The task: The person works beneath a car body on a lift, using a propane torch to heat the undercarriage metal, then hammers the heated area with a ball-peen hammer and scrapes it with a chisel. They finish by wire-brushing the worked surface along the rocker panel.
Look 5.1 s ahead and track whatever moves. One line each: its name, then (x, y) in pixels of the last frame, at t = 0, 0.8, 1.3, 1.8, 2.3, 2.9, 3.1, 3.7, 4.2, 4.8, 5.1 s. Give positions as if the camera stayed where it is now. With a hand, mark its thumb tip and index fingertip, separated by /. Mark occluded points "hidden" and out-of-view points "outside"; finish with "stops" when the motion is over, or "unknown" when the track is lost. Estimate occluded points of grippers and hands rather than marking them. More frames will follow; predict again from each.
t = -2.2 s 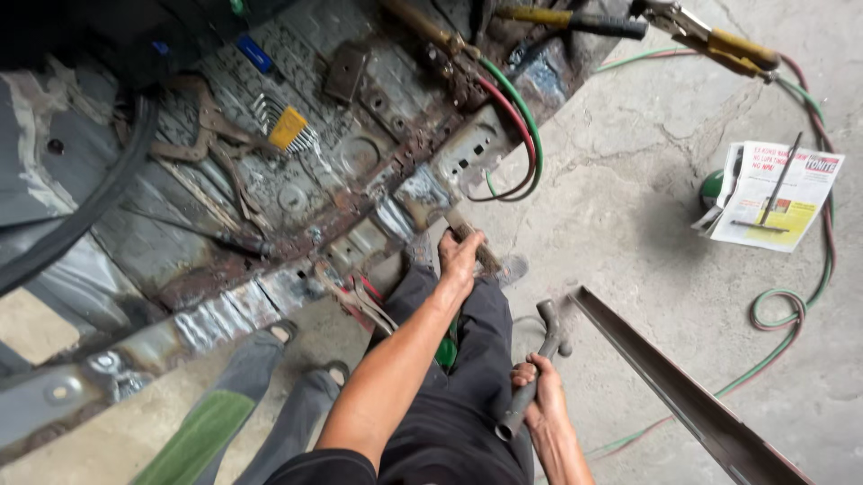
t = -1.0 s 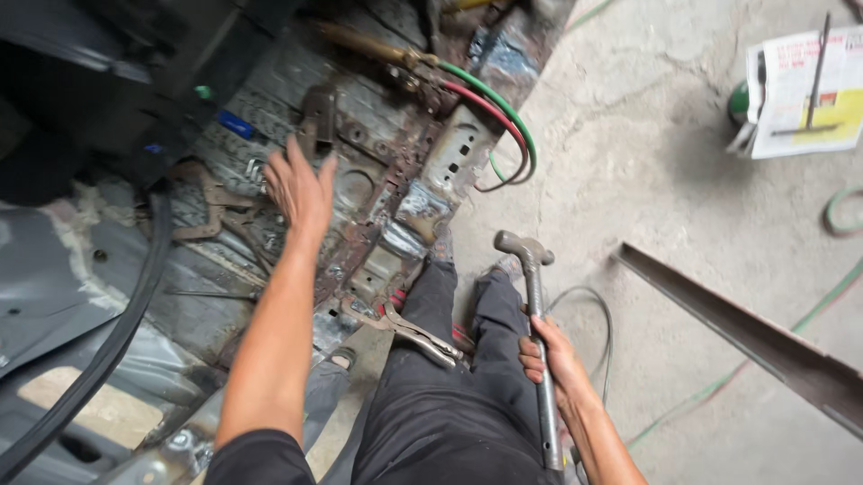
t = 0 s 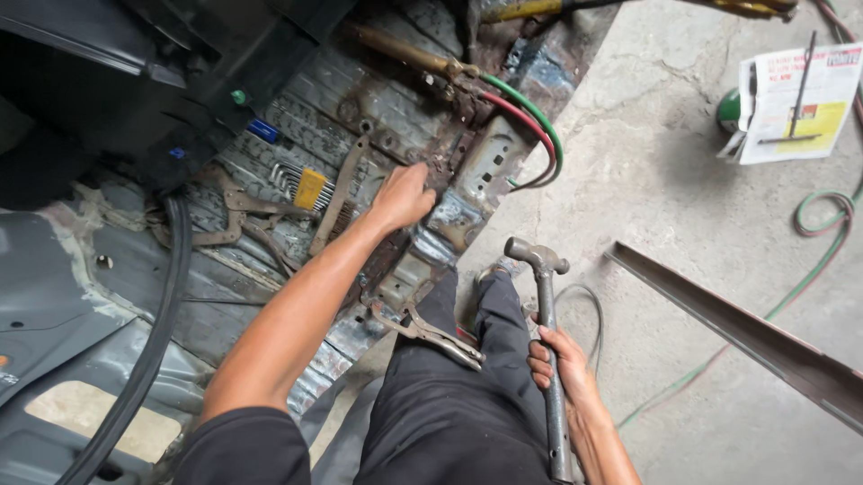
ball-peen hammer: (550, 348) (552, 355) (545, 347) (588, 365) (565, 361) (561, 357) (523, 320) (583, 339) (599, 372) (613, 370) (578, 359)
wooden wire brush: (341, 193) (341, 193) (341, 193) (341, 193) (341, 193) (341, 193) (341, 193) (341, 193) (349, 166) (507, 243) (498, 234)
rusty metal block: (415, 182) (429, 175) (433, 173) (406, 184) (396, 240) (380, 270) (378, 274) (375, 217) hidden hidden hidden
left hand: (433, 188)/(424, 178) (439, 187)/(425, 168) (443, 184)/(429, 168) (416, 199)/(400, 185) (401, 244)/(385, 230) (394, 276)/(378, 271) (394, 274)/(376, 271) (389, 206)/(371, 202) (362, 159)/(344, 154) (493, 225)/(495, 215) (473, 214)/(476, 203)
right hand: (543, 332)/(534, 320) (556, 323)/(555, 328) (541, 317)/(544, 326) (579, 334)/(581, 342) (559, 337)/(558, 339) (557, 326)/(558, 335) (515, 301)/(517, 307) (577, 340)/(563, 331) (594, 370)/(581, 363) (609, 365)/(597, 362) (576, 338)/(565, 337)

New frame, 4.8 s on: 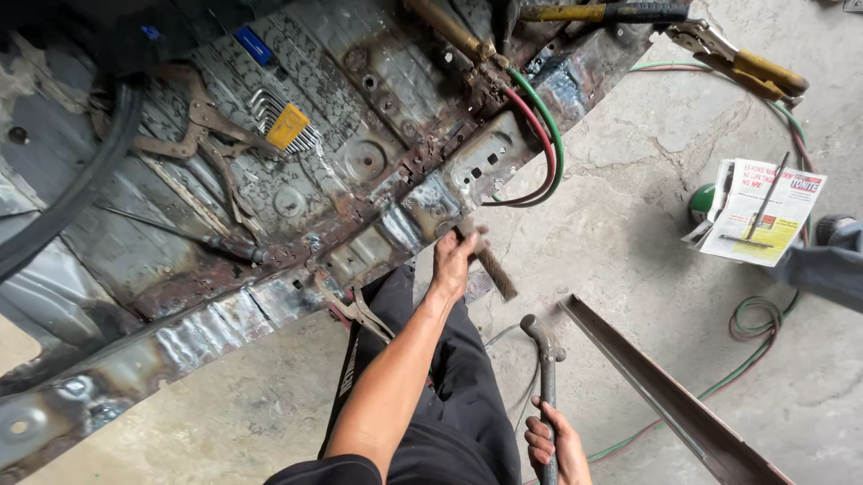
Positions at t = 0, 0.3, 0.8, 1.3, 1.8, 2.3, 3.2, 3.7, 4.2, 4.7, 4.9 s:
ball-peen hammer: (547, 411) (518, 389) (522, 371) (566, 398) (565, 403) (548, 393) (522, 378) (517, 397) (509, 384) (544, 417) (529, 394)
wooden wire brush: (483, 253) (476, 242) (478, 247) (480, 247) (471, 255) (460, 263) (439, 279) (443, 284) (441, 280) (442, 286) (446, 291)
left hand: (473, 233)/(478, 225) (457, 216)/(463, 208) (464, 221)/(465, 216) (465, 219)/(460, 204) (456, 235)/(458, 227) (444, 247)/(449, 241) (426, 259)/(432, 255) (423, 263)/(431, 261) (424, 259)/(431, 257) (420, 267)/(424, 258) (421, 267)/(428, 257)
right hand: (545, 405)/(534, 400) (522, 368)/(511, 364) (525, 366)/(531, 377) (544, 384)/(544, 391) (540, 392)/(555, 412) (536, 388)/(544, 403) (521, 385)/(512, 381) (519, 394)/(513, 394) (511, 394)/(511, 399) (531, 396)/(522, 390) (528, 390)/(520, 385)

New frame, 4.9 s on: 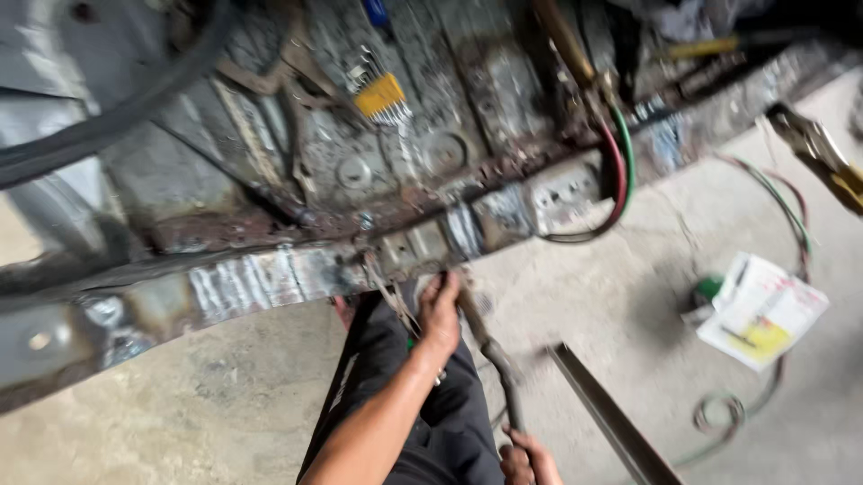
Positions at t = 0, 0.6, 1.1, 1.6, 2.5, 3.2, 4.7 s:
ball-peen hammer: (516, 428) (526, 444) (561, 438) (622, 428) outside (800, 23) (800, 23)
wooden wire brush: (468, 304) (476, 293) (489, 291) (565, 253) (415, 113) (401, 104) (401, 104)
brass gas torch with hoses: (564, 43) (564, 43) (564, 43) (564, 43) (564, 43) (564, 43) (728, 277)
blue lighter: (375, 12) (375, 12) (375, 12) (375, 12) (375, 12) (375, 12) (390, 37)
left hand: (449, 274)/(457, 266) (454, 263)/(462, 263) (460, 258)/(468, 253) (537, 221)/(540, 218) (420, 149)/(391, 136) (361, 47)/(350, 45) (381, 61)/(369, 49)
right hand: (517, 425)/(509, 417) (517, 440)/(511, 435) (529, 427)/(522, 422) (563, 403)/(555, 394) (540, 175)/(541, 122) (557, 89)/(563, 45) (721, 405)/(736, 333)

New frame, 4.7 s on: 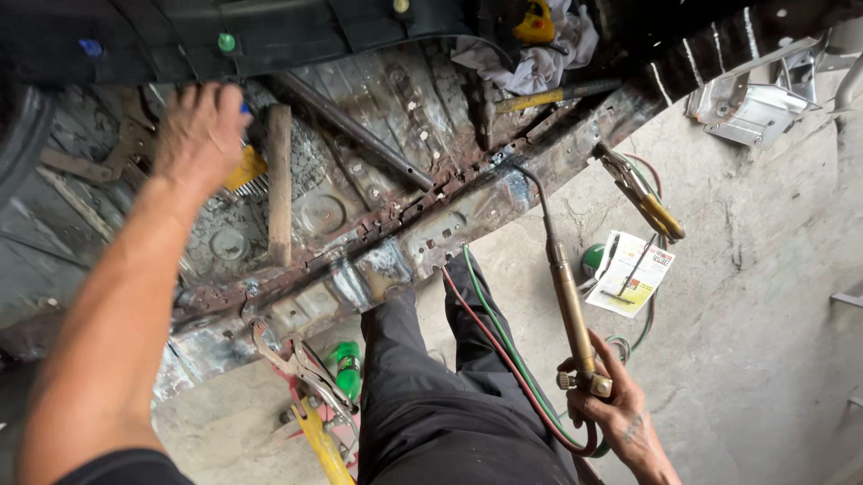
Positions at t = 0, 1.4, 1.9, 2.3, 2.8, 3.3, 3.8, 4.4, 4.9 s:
brass gas torch with hoses: (568, 299) (565, 290) (599, 306) (610, 315) (602, 357) (591, 366) (605, 346) (629, 368) (578, 360)
blue lighter: (244, 110) (557, 368) (581, 361) (572, 351) (471, 317) (463, 318) (511, 339) (583, 338) (542, 333)
left hand: (247, 113)/(232, 101) (566, 352)/(555, 355) (590, 341)/(583, 345) (573, 336)/(572, 311) (426, 276)/(462, 271) (439, 281)/(460, 291) (498, 308)/(507, 310) (609, 344)/(603, 339) (572, 324)/(567, 330)
right hand: (573, 396)/(585, 332) (571, 364)/(577, 297) (601, 359)/(605, 295) (628, 381)/(624, 314) (637, 413)/(622, 351) (629, 421)/(613, 360) (628, 410)/(623, 349) (622, 423)/(634, 371) (599, 431)/(600, 420)

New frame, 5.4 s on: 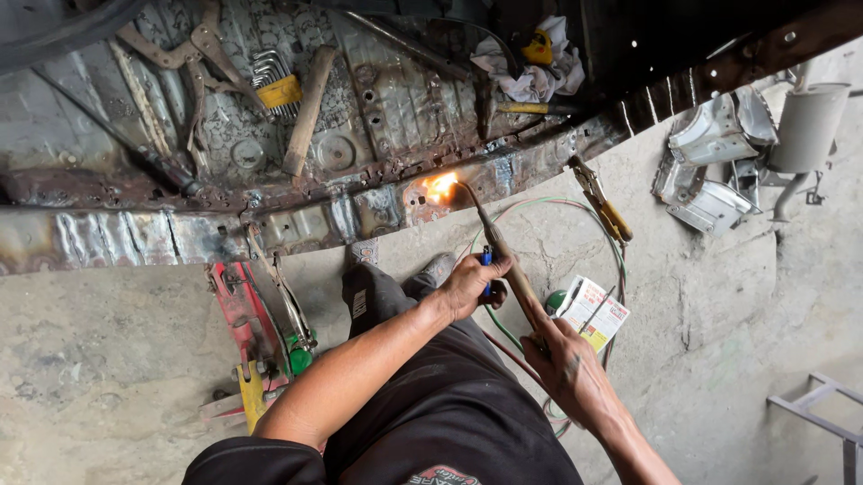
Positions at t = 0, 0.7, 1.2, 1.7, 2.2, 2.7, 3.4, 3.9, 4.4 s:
wooden wire brush: (309, 110) (309, 110) (309, 110) (309, 110) (309, 110) (309, 110) (299, 108) (338, 131) (327, 133)
brass gas torch with hoses: (516, 280) (527, 272) (524, 246) (523, 253) (513, 242) (517, 248) (521, 234) (529, 239) (531, 214)
blue lighter: (487, 269) (503, 275) (499, 251) (492, 252) (463, 218) (358, 96) (336, 112) stops
left hand: (509, 258)/(511, 272) (510, 250)/(515, 263) (510, 226)/(518, 241) (513, 236)/(519, 254) (485, 216)/(477, 231) (363, 118)/(357, 95) (295, 156)/(276, 130) (325, 184)/(313, 175) (475, 285)/(478, 283)
right hand: (525, 345)/(530, 292) (557, 330)/(544, 279) (552, 308)/(540, 254) (543, 312)/(533, 260) (537, 296)/(527, 246) (542, 310)/(535, 256) (556, 298)/(543, 249) (574, 288)/(548, 245) (573, 252)/(544, 216)

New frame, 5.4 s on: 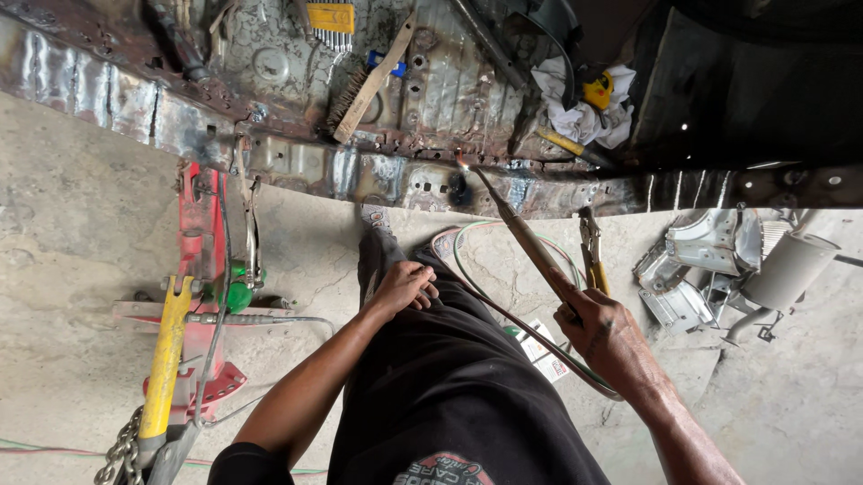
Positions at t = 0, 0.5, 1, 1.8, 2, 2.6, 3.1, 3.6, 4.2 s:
brass gas torch with hoses: (534, 251) (536, 249) (543, 246) (565, 249) (565, 240) (540, 246) (535, 245) (540, 249) (517, 274)
left hand: (430, 267)/(433, 281) (433, 268)/(436, 283) (446, 272)/(453, 284) (520, 256)/(529, 265) (528, 259)/(536, 268) (536, 258)/(549, 256) (535, 255)/(549, 256) (486, 218)/(495, 220) (486, 50)/(478, 34)
right hand: (558, 319)/(551, 268) (557, 311)/(551, 267) (567, 295)/(554, 256) (591, 297)/(579, 253) (592, 288)/(576, 243) (581, 289)/(558, 251) (582, 293)/(559, 262) (581, 300)/(559, 259) (555, 352)/(544, 299)

